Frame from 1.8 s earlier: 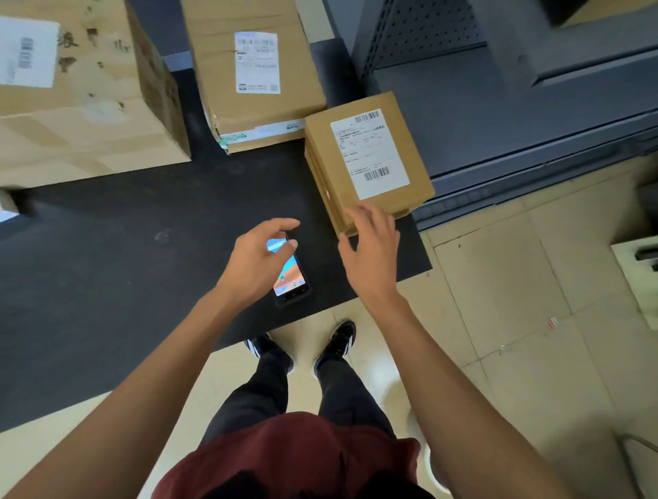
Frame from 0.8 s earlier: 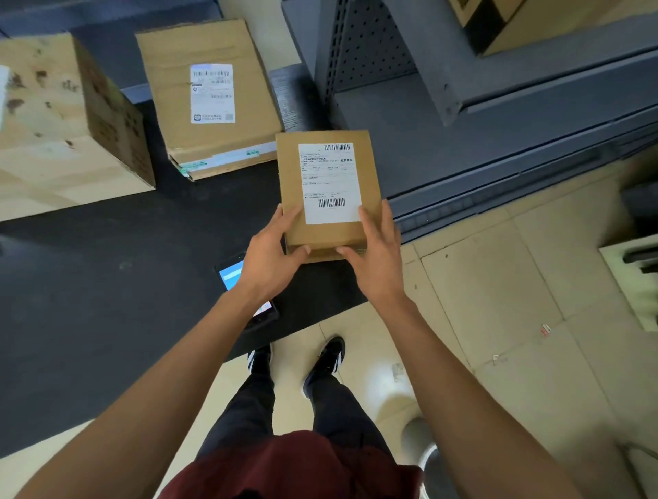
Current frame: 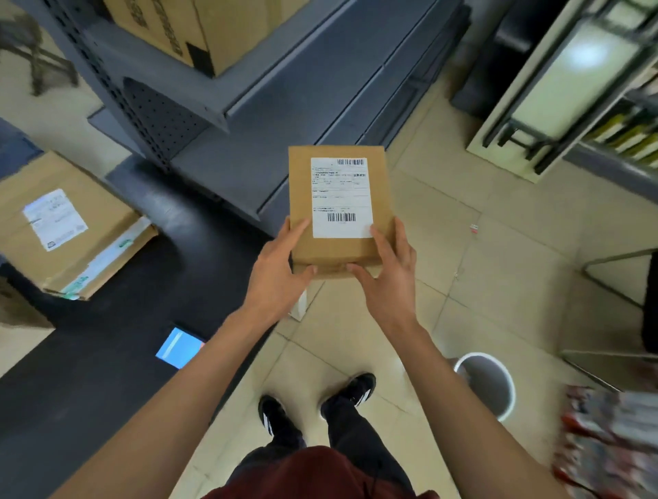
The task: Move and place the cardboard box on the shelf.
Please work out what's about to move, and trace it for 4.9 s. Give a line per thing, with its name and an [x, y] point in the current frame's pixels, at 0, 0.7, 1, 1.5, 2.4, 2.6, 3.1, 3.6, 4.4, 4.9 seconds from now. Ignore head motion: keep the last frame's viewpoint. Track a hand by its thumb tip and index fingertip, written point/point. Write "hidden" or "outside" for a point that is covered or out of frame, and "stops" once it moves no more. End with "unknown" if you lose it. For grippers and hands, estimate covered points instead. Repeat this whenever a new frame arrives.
small brown cardboard box with large white label: [340, 208] [581, 116] [589, 74] outside outside outside outside outside outside outside
left hand: [313, 270]/[306, 216] [545, 175]/[590, 97] [552, 126]/[584, 50] [547, 35]/outside outside outside outside outside outside outside
right hand: [351, 266]/[372, 227] [577, 190]/[643, 144] [600, 145]/[653, 94] [593, 48]/outside outside outside outside outside outside outside

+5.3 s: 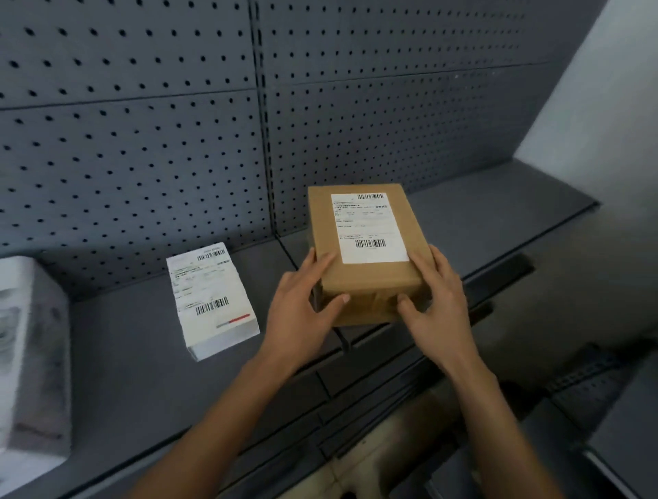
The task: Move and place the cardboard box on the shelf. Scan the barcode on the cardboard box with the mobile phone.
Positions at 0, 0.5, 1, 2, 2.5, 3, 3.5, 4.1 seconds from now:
small brown cardboard box with large white label: [368, 250] [336, 244] [324, 239] [334, 220] [334, 220] hidden hidden hidden
left hand: [346, 297]/[334, 247] [346, 282]/[328, 239] [343, 276]/[322, 235] [219, 313]/[199, 281] outside unknown
right hand: [399, 299]/[411, 250] [392, 268]/[393, 225] [385, 263]/[387, 222] [257, 297]/[246, 255] outside unknown

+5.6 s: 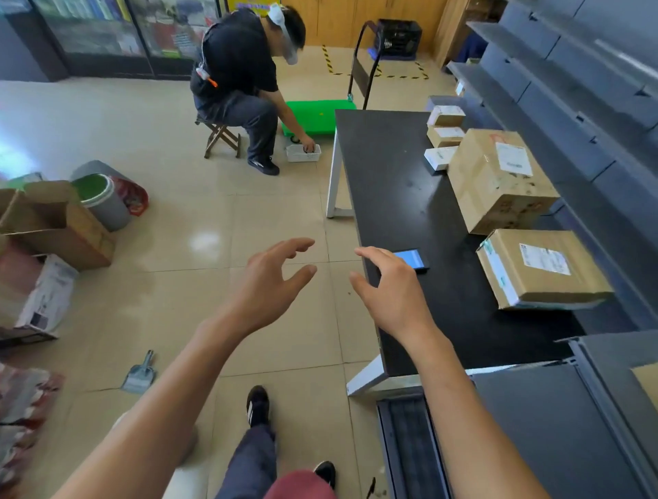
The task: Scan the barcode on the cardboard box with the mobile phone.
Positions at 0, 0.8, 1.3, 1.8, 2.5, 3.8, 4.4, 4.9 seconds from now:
black mobile phone: [405, 261] [405, 261] [405, 261] [405, 261] [402, 264] [506, 238] [497, 244] [493, 258]
left hand: [312, 266]/[312, 241] [373, 175]/[381, 166] [425, 174]/[434, 169] [442, 199]/[452, 201] [420, 204]/[428, 211] [492, 208]/[504, 213] [497, 213]/[510, 217] [492, 213]/[504, 219]
right hand: [352, 272]/[357, 247] [396, 202]/[406, 194] [434, 205]/[445, 203] [427, 243]/[443, 245] [388, 251]/[413, 277] [490, 222]/[505, 247] [484, 227]/[499, 252] [477, 239]/[502, 269]

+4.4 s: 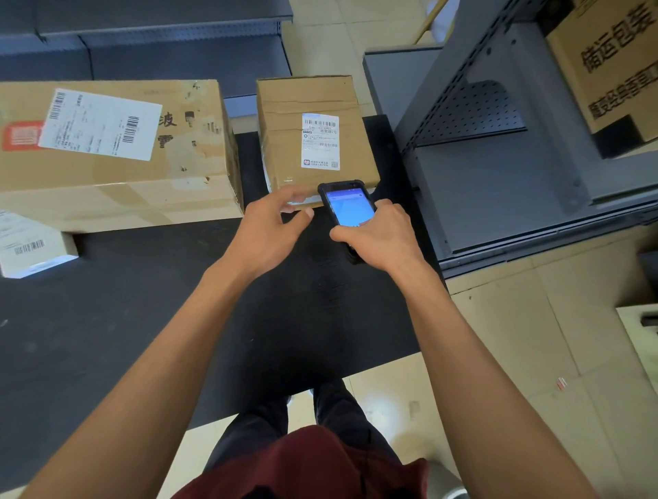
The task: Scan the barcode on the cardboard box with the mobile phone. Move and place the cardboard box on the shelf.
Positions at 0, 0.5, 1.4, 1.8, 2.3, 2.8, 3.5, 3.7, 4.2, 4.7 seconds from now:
creased cardboard box with white-green tape: [317, 140] [317, 140] [317, 140] [317, 140] [317, 140] [317, 142] [394, 199] [444, 233] [612, 335] [654, 314]
black mobile phone: [353, 215] [357, 219] [341, 284] [341, 282] [348, 291] stops
left hand: [308, 209]/[312, 189] [301, 213]/[303, 194] [294, 248]/[291, 228] [292, 227]/[289, 206] [297, 196]/[271, 147] [310, 201]/[281, 145] [355, 262]/[349, 192] [400, 293]/[405, 223] [558, 386]/[588, 319] [606, 364]/[629, 300]
right hand: [332, 233]/[367, 216] [338, 239]/[374, 211] [329, 305]/[359, 273] [337, 289]/[360, 258] [348, 198]/[371, 143] [344, 200]/[360, 152] [387, 270]/[437, 231] [431, 307]/[489, 272] [575, 408]/[649, 391] [624, 382]/outside

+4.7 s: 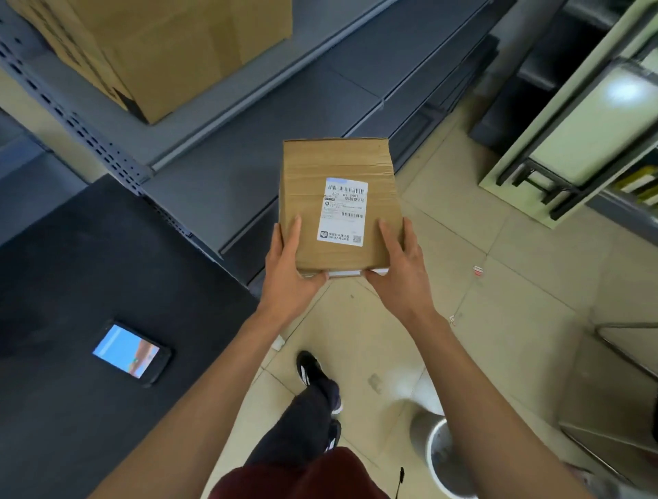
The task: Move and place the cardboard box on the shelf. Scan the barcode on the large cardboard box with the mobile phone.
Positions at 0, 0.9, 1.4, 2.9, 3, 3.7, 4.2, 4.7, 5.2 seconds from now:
creased cardboard box with white-green tape: [340, 206] [258, 170] [240, 169] [224, 146] [224, 146] [234, 153] stops
left hand: [331, 271]/[292, 213] [282, 214]/[236, 183] [272, 208]/[234, 183] [253, 195]/[233, 167] [254, 195]/[232, 168] [260, 213]/[236, 191] [206, 326]/[167, 320] [111, 486]/[52, 498] [54, 466]/[1, 470]
right hand: [365, 272]/[383, 221] [307, 197]/[297, 153] [295, 190]/[282, 151] [277, 171]/[267, 139] [280, 173]/[269, 140] [289, 195]/[272, 166] [216, 288]/[178, 268] [136, 421]/[93, 399] [110, 400]/[84, 373]

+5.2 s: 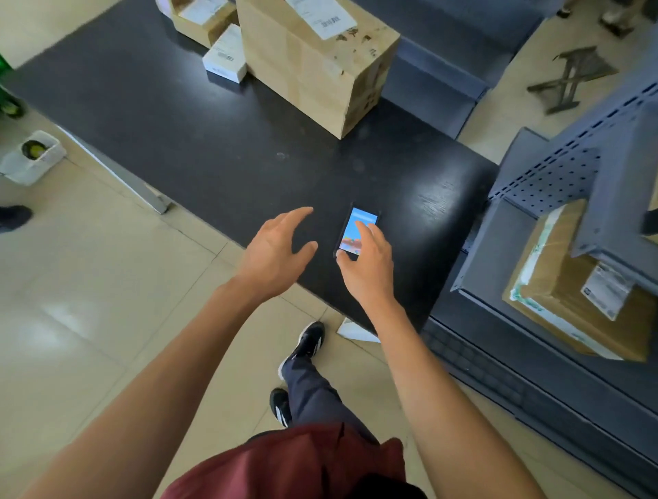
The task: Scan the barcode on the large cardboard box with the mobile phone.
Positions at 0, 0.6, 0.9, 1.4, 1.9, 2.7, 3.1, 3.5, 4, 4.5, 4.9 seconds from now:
black mobile phone: [358, 233] [359, 230] [358, 231] [351, 215] [338, 91] [334, 26] [344, 44] [332, 139] [323, 177] [323, 171] [317, 146]
left hand: [311, 239]/[306, 206] [316, 199]/[315, 177] [315, 185]/[319, 168] [283, 125]/[291, 113] [282, 84]/[291, 70] [286, 59]/[293, 43] [289, 70]/[296, 55] [295, 121]/[305, 108] [294, 156]/[303, 144] [295, 141]/[304, 127] [277, 62]/[283, 36]
right hand: [342, 250]/[358, 223] [340, 236]/[377, 233] [333, 235]/[379, 230] [329, 225]/[373, 220] [321, 117]/[364, 99] [326, 68]/[355, 49] [334, 88]/[365, 63] [317, 170]/[357, 148] [306, 201]/[344, 186] [312, 192]/[348, 178] [330, 93]/[366, 63]

